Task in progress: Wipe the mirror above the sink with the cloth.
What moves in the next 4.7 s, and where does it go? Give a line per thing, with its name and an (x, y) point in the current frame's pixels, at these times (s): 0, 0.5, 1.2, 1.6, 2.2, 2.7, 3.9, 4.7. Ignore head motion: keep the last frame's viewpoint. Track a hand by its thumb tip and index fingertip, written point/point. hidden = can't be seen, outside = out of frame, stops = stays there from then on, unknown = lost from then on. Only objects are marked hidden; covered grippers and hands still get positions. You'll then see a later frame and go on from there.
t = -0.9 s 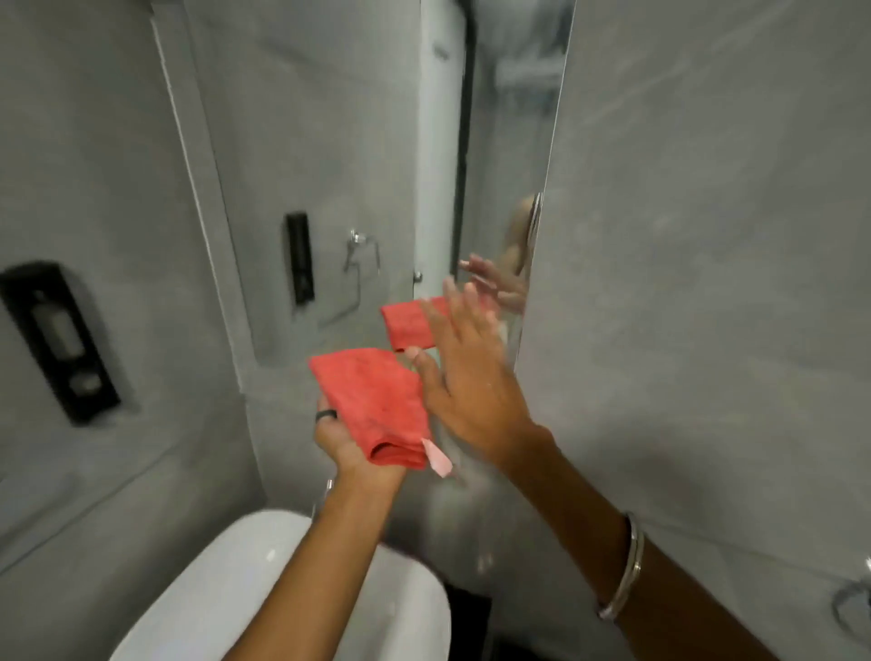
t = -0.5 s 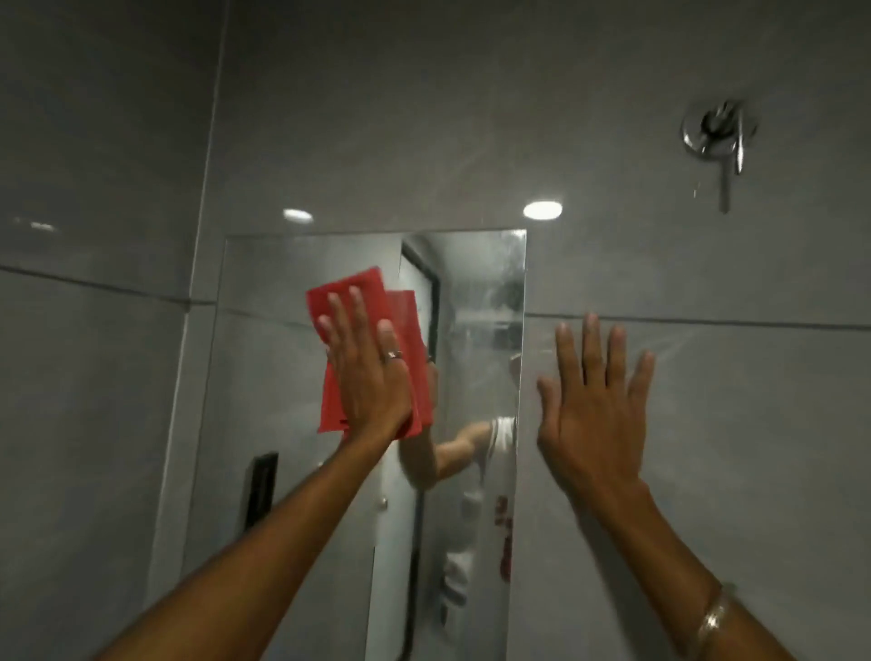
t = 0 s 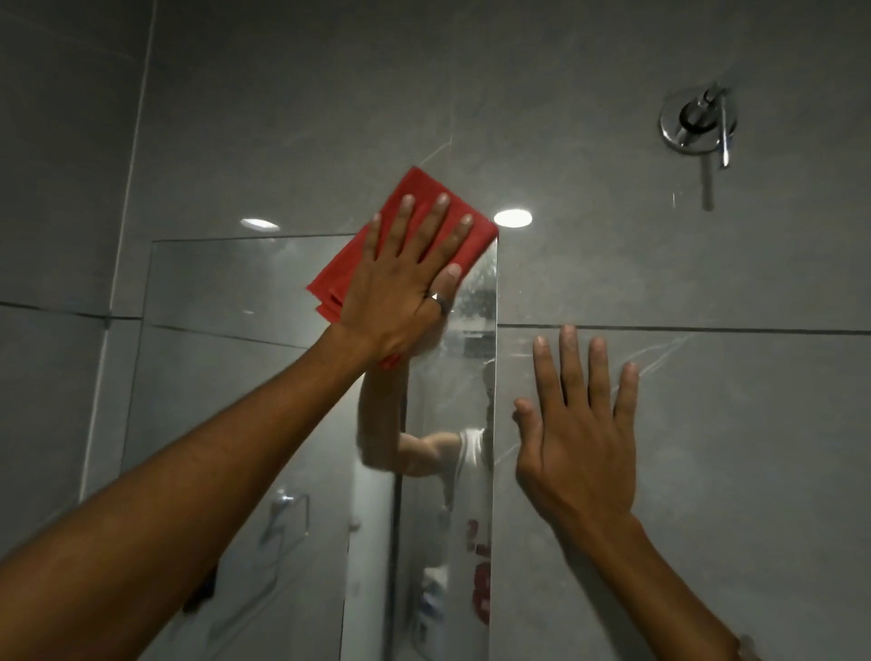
red cleaning cloth: (404, 252) (437, 515) (439, 489) (431, 280) (164, 303) (195, 561) (431, 322) outside
left hand: (454, 267)/(452, 210) (479, 575)/(513, 528) (475, 538)/(505, 491) (474, 307)/(478, 251) (183, 270)/(154, 244) (232, 550)/(220, 494) (467, 372)/(488, 316) outside
right hand: (525, 397)/(554, 337) (549, 557)/(567, 484) (533, 485)/(554, 416) (494, 361)/(527, 305) (480, 403)/(511, 337) (486, 520)/(512, 447) (549, 518)/(549, 445) (597, 606)/(571, 541)

